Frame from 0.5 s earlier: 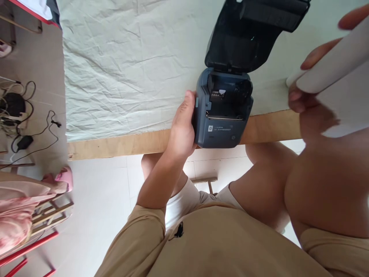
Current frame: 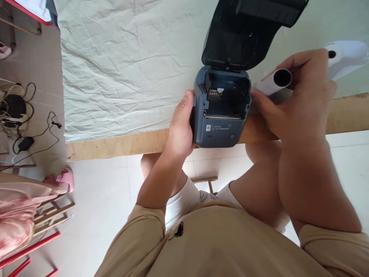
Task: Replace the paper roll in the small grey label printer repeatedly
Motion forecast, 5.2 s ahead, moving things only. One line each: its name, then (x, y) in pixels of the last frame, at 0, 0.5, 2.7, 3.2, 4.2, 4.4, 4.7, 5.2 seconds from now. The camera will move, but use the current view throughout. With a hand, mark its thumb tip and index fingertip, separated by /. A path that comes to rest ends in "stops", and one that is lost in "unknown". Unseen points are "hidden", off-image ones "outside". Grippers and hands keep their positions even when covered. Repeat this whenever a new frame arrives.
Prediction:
small grey label printer: (221, 105) (220, 106) (224, 105) (223, 105) (230, 105) (231, 109) (229, 113) (233, 107)
white paper roll with narrow core: (333, 55) (318, 63) (228, 130) (225, 130) (228, 132) (229, 135) (232, 132) (233, 136)
left hand: (175, 80)/(211, 101) (175, 79)/(211, 100) (222, 122)/(210, 86) (217, 90)/(217, 93) (220, 90)/(219, 90) (222, 96)/(223, 95) (215, 93)/(228, 100) (218, 94)/(235, 82)
right hand: (242, 97)/(270, 73) (287, 72)/(313, 45) unknown

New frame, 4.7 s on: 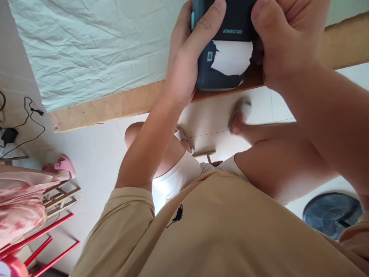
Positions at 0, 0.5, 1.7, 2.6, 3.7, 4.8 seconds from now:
small grey label printer: (228, 32) (232, 27) (224, 25) (224, 12) stops
thin paper roll with wide black core: outside outside outside outside (279, 7) hidden
white paper roll with narrow core: (232, 58) (232, 65) (228, 15) outside outside outside
left hand: (211, 7)/(228, 7) outside (184, 4)/(207, 17) outside outside/(215, 0) outside/(216, 4)
right hand: (254, 9)/(286, 42) (234, 3)/(267, 47) unknown

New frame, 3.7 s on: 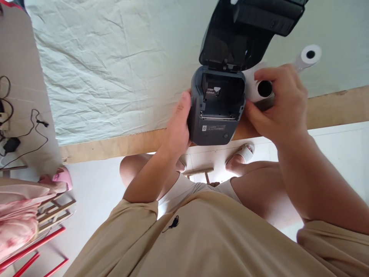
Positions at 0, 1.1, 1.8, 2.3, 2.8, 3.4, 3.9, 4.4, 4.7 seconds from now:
thin paper roll with wide black core: (261, 90) hidden (228, 111) (221, 109) (221, 131) (219, 126) (219, 102) (220, 102) (227, 103)
left hand: (182, 74)/(210, 94) (209, 85)/(211, 94) (206, 89)/(210, 96) (220, 118)/(204, 88) (214, 97)/(209, 88) (186, 86)/(208, 93) (181, 83)/(204, 92) (186, 80)/(204, 104) (176, 81)/(211, 98)

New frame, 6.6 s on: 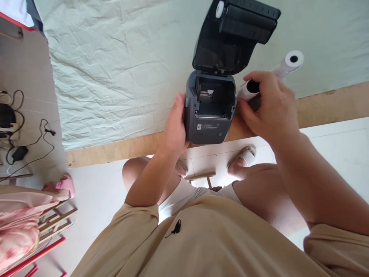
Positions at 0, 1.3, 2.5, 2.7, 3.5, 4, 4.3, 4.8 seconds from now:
white paper roll with narrow core: (288, 65) (243, 87) (214, 129) (214, 130) (214, 131) (212, 130) (214, 115) (218, 112)
left hand: (170, 84)/(203, 98) (195, 88)/(203, 102) (211, 114)/(200, 92) (216, 117)/(200, 90) (213, 96)/(205, 95) (182, 80)/(200, 101) (188, 88)/(201, 102) (190, 93)/(205, 101)
right hand: (238, 102)/(239, 79) (227, 96)/(237, 74) unknown

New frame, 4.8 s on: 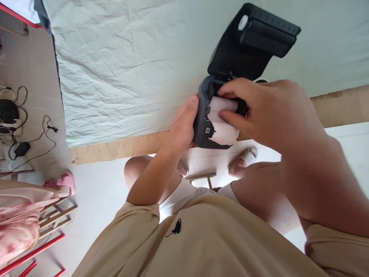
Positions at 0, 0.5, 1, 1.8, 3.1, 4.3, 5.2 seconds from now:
thin paper roll with wide black core: (261, 82) (261, 82) (261, 82) (260, 89) (221, 112) stops
white paper roll with narrow core: (223, 112) (341, 51) (294, 70) stops
left hand: (196, 92)/(211, 101) (192, 81)/(208, 99) (192, 85)/(207, 100) (193, 82)/(207, 100) (219, 115)/(209, 96) (204, 102)/(208, 95) (219, 119)/(208, 99)
right hand: (225, 112)/(221, 101) (328, 53)/(328, 31) (288, 80)/(302, 46) (251, 104)/(262, 69) (239, 121)/(246, 113) (227, 126)/(227, 127) (268, 115)/(286, 54)

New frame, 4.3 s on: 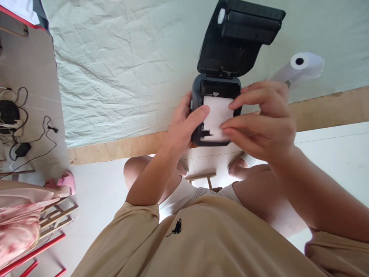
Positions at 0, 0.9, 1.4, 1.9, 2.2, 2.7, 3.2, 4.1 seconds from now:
thin paper roll with wide black core: (218, 114) (219, 114) (220, 132) (220, 128) (219, 122) (221, 107) (237, 100) (274, 83)
left hand: (202, 101)/(206, 94) (217, 118)/(207, 98) (209, 114)/(208, 92) (175, 88)/(204, 99) (178, 86)/(204, 95) (188, 84)/(210, 99) (190, 77)/(205, 99) (185, 74)/(207, 99)
right hand: (225, 126)/(225, 127) (266, 115)/(284, 52) (228, 114)/(237, 73) (226, 119)/(234, 73) (231, 110)/(247, 78) (228, 106)/(223, 98) unknown

